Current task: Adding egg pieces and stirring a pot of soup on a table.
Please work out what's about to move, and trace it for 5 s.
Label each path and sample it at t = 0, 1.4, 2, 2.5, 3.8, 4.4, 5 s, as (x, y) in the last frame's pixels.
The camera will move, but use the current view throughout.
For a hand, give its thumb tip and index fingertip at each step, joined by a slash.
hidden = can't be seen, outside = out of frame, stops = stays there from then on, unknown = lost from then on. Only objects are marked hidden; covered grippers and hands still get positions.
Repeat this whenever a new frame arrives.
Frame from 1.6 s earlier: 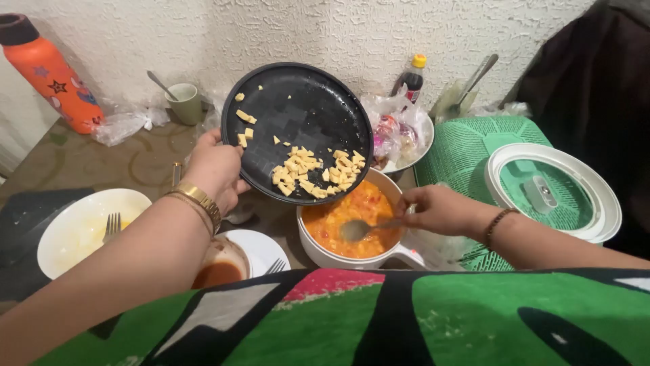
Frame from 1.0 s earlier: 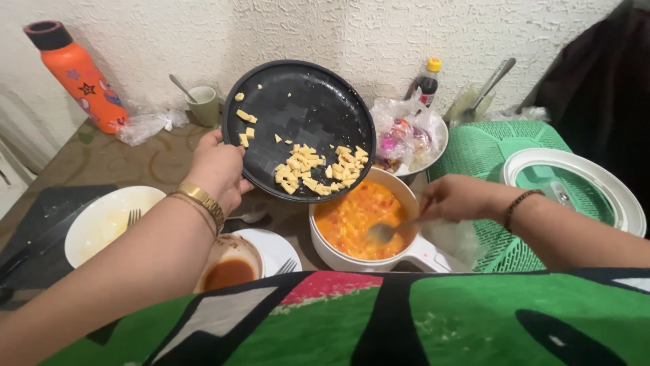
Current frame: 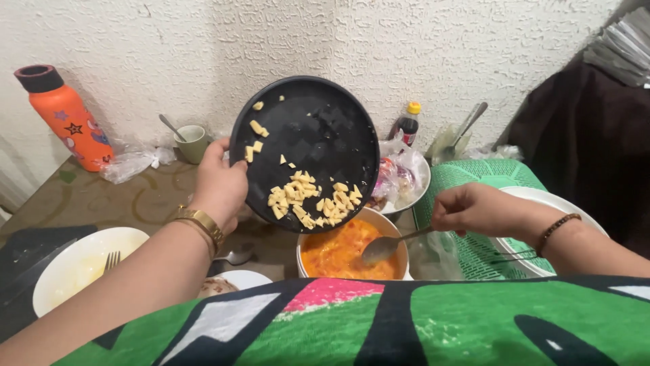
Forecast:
round black plate: (305, 154) (303, 157) (320, 161) (322, 171) (314, 132) (331, 142) (334, 141)
metal spoon: (397, 241) (394, 266) (358, 134) (318, 154) (354, 164) (402, 175) (396, 181)
chopped yellow egg pieces: (311, 200) (310, 209) (326, 211) (327, 222) (332, 191) (342, 202) (331, 202)
left hand: (247, 161)/(240, 141) (246, 164)/(242, 143) (263, 168)/(259, 148) (273, 174)/(271, 154) (260, 147)/(254, 126) (267, 152)/(264, 131) (273, 147)/(272, 126)
right hand: (435, 226)/(441, 231) (432, 261)/(442, 268) (408, 142)/(405, 151) (366, 149)/(362, 150) (398, 158)/(394, 162) (448, 171)/(443, 171) (440, 180)/(437, 183)

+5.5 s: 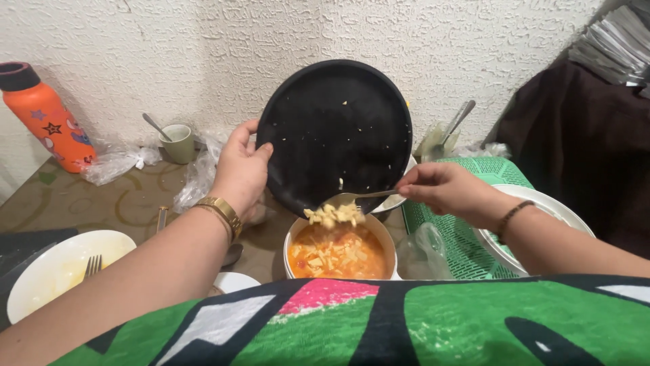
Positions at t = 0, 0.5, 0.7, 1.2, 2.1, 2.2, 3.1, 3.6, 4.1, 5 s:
round black plate: (334, 138) (334, 131) (333, 127) (335, 129) (342, 126) (354, 143) (203, 102) (179, 108) (238, 153) (261, 162)
metal spoon: (361, 196) (376, 194) (382, 178) (386, 171) (394, 201) (380, 208) (342, 286) (360, 263) (320, 288) (368, 262)
chopped yellow egg pieces: (334, 216) (330, 253) (330, 253) (330, 253) (330, 253) (330, 253) (330, 253) (330, 253) hidden hidden
left hand: (271, 144)/(270, 122) (271, 140)/(268, 118) (270, 139)/(265, 116) (271, 143)/(267, 122) (279, 136)/(279, 108) (280, 145)/(281, 119) (146, 128)/(134, 106) (121, 126)/(112, 105) (192, 165)/(194, 140) (216, 182)/(210, 147)
right hand: (404, 190)/(401, 192) (422, 192)/(419, 194) (426, 179)/(423, 183) (436, 180)/(432, 183) (440, 203)/(436, 208) (430, 203)/(428, 209) (364, 287)/(362, 293) (375, 267)/(383, 265) (340, 293)/(346, 290) (394, 261)/(395, 260)

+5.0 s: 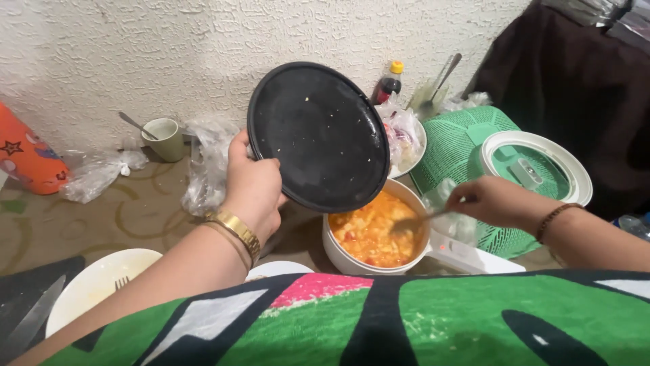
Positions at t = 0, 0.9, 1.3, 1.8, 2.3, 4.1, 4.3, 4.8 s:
round black plate: (319, 136) (317, 122) (319, 126) (320, 127) (291, 108) (118, 203) (118, 208) (144, 207)
metal spoon: (421, 220) (398, 230) (428, 218) (409, 214) (416, 231) (405, 234) (425, 223) (428, 235)
left hand: (277, 165)/(256, 128) (280, 155)/(251, 118) (277, 156)/(252, 119) (276, 156)/(252, 118) (248, 141)/(232, 111) (29, 221)/outside (76, 212)/(47, 197) (135, 157)/(95, 138)
right hand: (450, 213)/(448, 212) (424, 231)/(422, 230) (456, 218)/(459, 216) (450, 216)/(447, 220) (450, 227)/(450, 233) (438, 233)/(432, 233) (468, 219)/(463, 217) (446, 235)/(446, 235)

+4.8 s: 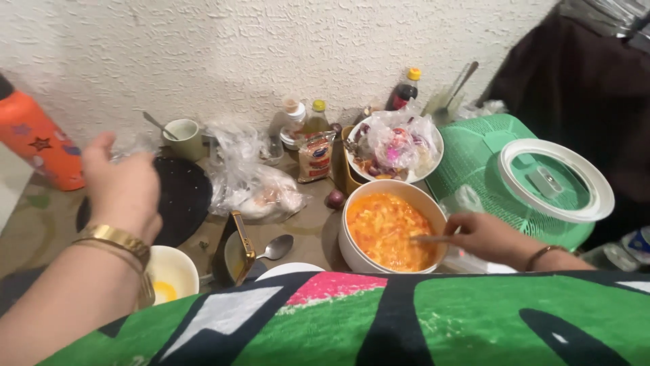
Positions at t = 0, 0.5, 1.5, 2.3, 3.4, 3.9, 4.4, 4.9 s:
metal spoon: (431, 239) (417, 195) (450, 225) (430, 239) (411, 212) (439, 245) (432, 224) (387, 213)
left hand: (145, 155)/(107, 136) (268, 173)/(248, 148) (318, 194)/(311, 174) (338, 184)/(340, 172) (343, 183)/(344, 177) (338, 189)/(337, 181) (333, 194)/(333, 186) (326, 199)/(326, 190)
right hand: (449, 239)/(449, 239) (454, 193)/(451, 191) (461, 209)/(457, 209) (458, 231)/(453, 229) (447, 214)/(447, 212) (459, 240)/(455, 236) (455, 224)/(456, 219) (411, 212)/(412, 207)

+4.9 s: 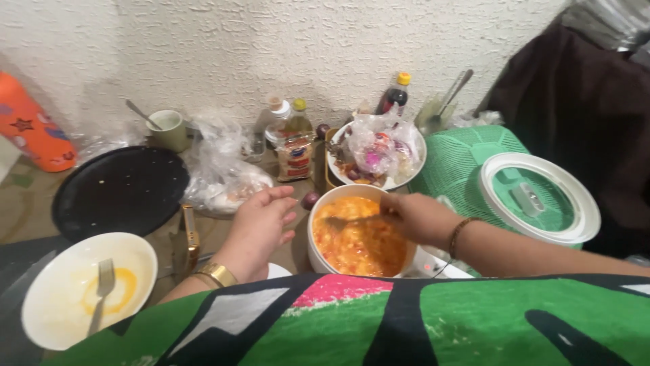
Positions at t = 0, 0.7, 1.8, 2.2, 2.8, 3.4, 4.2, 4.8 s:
metal spoon: (357, 221) (389, 252) (379, 250) (398, 227) (391, 215) (376, 206) (375, 195) (413, 236)
left hand: (289, 202)/(293, 192) (301, 196)/(307, 189) (296, 199)/(301, 192) (298, 198)/(303, 192) (302, 198)/(307, 192) (305, 198)/(309, 192) (305, 212)/(306, 203) (323, 205)/(325, 198)
right hand: (381, 222)/(385, 217) (413, 252)/(408, 251) (397, 246)/(403, 243) (425, 226)/(420, 223) (418, 223)/(419, 218) (407, 218)/(408, 213) (406, 199)/(407, 195) (440, 222)/(432, 221)

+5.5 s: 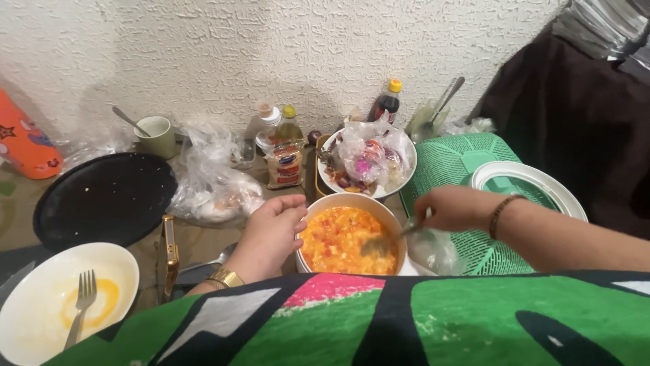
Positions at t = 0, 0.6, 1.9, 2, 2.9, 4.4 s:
metal spoon: (393, 239) (378, 215) (375, 222) (376, 236) (377, 258) (384, 266)
left hand: (301, 210)/(304, 203) (301, 208)/(304, 203) (299, 208)/(304, 202) (301, 208)/(306, 200) (306, 210)/(310, 202) (290, 221)/(295, 212)
right hand: (422, 228)/(421, 228) (415, 215)/(414, 215) (408, 231)/(401, 227) (401, 244)/(395, 240) (407, 255)/(401, 254) (402, 256)/(403, 255)

